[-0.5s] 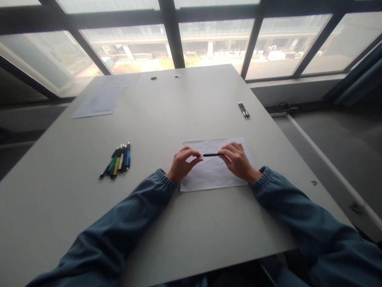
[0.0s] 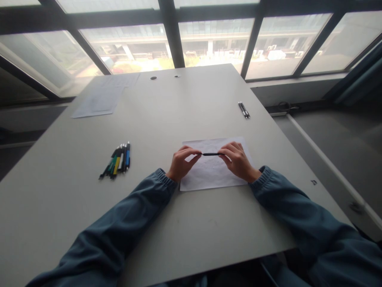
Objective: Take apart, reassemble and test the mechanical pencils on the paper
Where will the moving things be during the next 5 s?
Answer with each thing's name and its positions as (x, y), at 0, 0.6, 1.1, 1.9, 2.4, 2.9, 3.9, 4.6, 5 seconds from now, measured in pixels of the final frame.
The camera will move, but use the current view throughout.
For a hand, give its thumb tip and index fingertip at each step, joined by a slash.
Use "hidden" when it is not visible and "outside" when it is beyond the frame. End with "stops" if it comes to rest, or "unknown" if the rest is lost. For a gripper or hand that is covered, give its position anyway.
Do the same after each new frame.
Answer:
left hand: (201, 156)/(202, 153) (202, 158)/(202, 157) (202, 158)/(203, 157) (204, 159)/(202, 147) (200, 155)/(197, 164) (203, 158)/(201, 157) (202, 155)/(202, 152) (204, 158)/(201, 161) (204, 160)/(202, 158)

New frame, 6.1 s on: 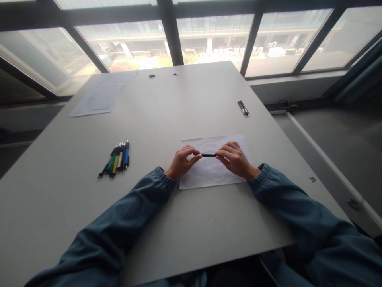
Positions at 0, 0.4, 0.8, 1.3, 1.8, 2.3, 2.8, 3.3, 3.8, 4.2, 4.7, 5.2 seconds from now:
black mechanical pencil: (216, 155) (215, 156) (215, 155) (215, 156) (215, 156) (219, 148) (233, 152) (234, 154) (229, 139) (235, 153) (230, 157) (229, 157)
left hand: (202, 157)/(200, 156) (203, 159)/(202, 152) (189, 150)/(192, 158) (201, 158)/(198, 159) (203, 160)/(201, 156) (201, 156)/(199, 157) (198, 153)/(198, 160) (201, 155)/(201, 158) (204, 164)/(208, 155) stops
right hand: (217, 157)/(215, 157) (217, 157)/(215, 156) (217, 157)/(215, 157) (217, 159)/(214, 157) (218, 158)/(215, 157) (227, 144)/(223, 145) (242, 132)/(242, 144) (242, 132)/(235, 141) (241, 133)/(230, 139) (219, 153)/(219, 154) (213, 162)/(221, 162) (214, 161)/(221, 162)

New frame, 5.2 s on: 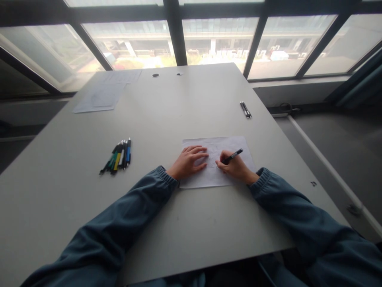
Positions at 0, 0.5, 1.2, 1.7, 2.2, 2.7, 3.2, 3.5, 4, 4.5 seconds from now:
black mechanical pencil: (230, 158) (230, 157) (229, 154) (221, 157) (213, 150) (211, 148) (209, 146) (208, 147) (224, 127) (255, 108)
left hand: (206, 164)/(209, 157) (206, 164)/(209, 157) (204, 158)/(206, 152) (207, 161)/(203, 160) (202, 153)/(199, 153) (199, 150)/(196, 149) (195, 147)/(194, 144) (195, 146)/(194, 144) (197, 148)/(196, 141) (200, 156)/(203, 153)
right hand: (216, 162)/(222, 163) (216, 161)/(223, 163) (223, 153)/(225, 154) (219, 159)/(216, 155) (231, 144)/(223, 147) (229, 144)/(227, 147) (224, 148)/(223, 146) (223, 150)/(221, 149) (239, 134)/(236, 136) (261, 117)/(259, 119)

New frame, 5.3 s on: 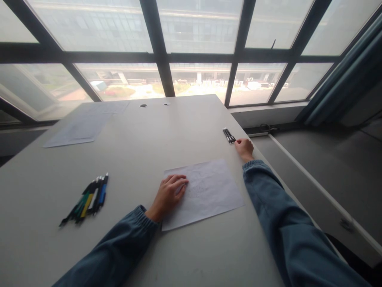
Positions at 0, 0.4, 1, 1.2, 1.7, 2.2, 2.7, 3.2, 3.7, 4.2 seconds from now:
left hand: (185, 186)/(189, 183) (185, 186)/(189, 183) (185, 187)/(189, 181) (185, 186)/(189, 181) (185, 186)/(189, 181) (185, 186)/(189, 181) (185, 186)/(189, 180) (179, 183)/(181, 175) (92, 196)/(94, 192) (97, 207)/(94, 210)
right hand: (236, 142)/(236, 143) (235, 142)/(235, 143) (236, 143)/(236, 143) (235, 143)/(235, 144) (234, 143)/(235, 144) (231, 144)/(235, 144) (235, 143)/(237, 144) (215, 169)/(214, 171) stops

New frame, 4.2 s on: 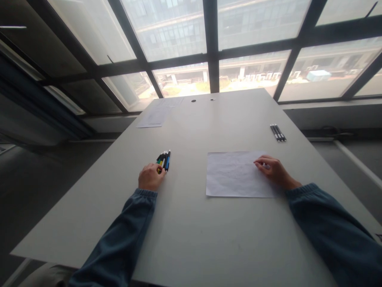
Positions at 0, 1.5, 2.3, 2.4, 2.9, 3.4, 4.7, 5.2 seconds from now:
black mechanical pencil: (165, 161) (248, 159) (235, 162) stops
left hand: (164, 169)/(162, 170) (240, 172)/(237, 172) (222, 164)/(222, 162) (222, 163)/(222, 161) stops
right hand: (257, 164)/(255, 166) (244, 164)/(242, 171) (251, 162)/(250, 161) stops

